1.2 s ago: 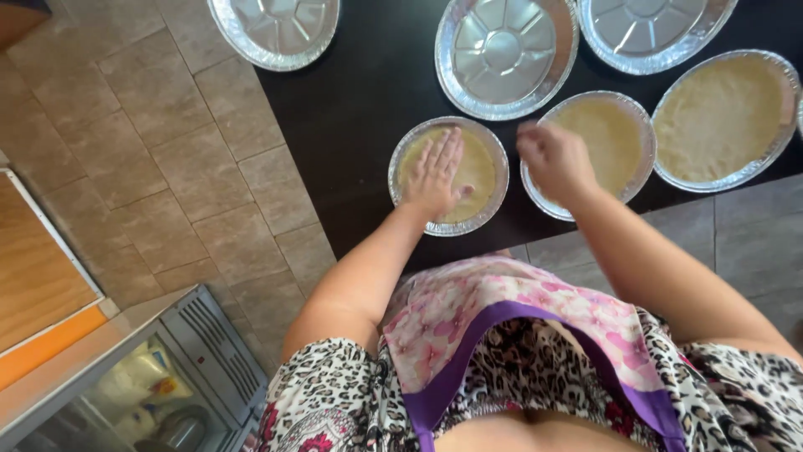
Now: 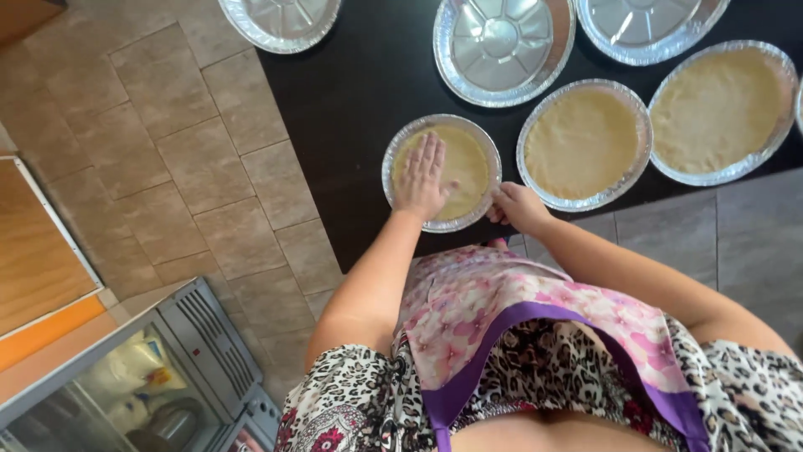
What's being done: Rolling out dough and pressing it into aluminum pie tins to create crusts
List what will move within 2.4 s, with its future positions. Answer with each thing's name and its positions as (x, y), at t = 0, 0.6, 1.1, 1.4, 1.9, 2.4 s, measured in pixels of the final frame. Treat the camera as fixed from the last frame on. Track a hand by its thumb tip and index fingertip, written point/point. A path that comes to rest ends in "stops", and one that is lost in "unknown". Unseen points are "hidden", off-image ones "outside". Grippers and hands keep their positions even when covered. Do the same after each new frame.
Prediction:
small foil pie tin with dough: (440, 172) (418, 171) (354, 199) (351, 196) stops
empty foil pie tin: (503, 41) (503, 41) (489, 57) (453, 141) (457, 147) (457, 147)
left hand: (463, 188)/(446, 144) (433, 186)/(406, 145) (348, 202)/(312, 184) (379, 232)/(356, 209) (374, 244)/(347, 223) (520, 279)/(524, 244)
right hand: (491, 192)/(490, 204) (484, 189)/(487, 197) (451, 160)/(455, 114) (457, 227)/(446, 199) (511, 211)/(504, 183) (589, 266)/(585, 249)

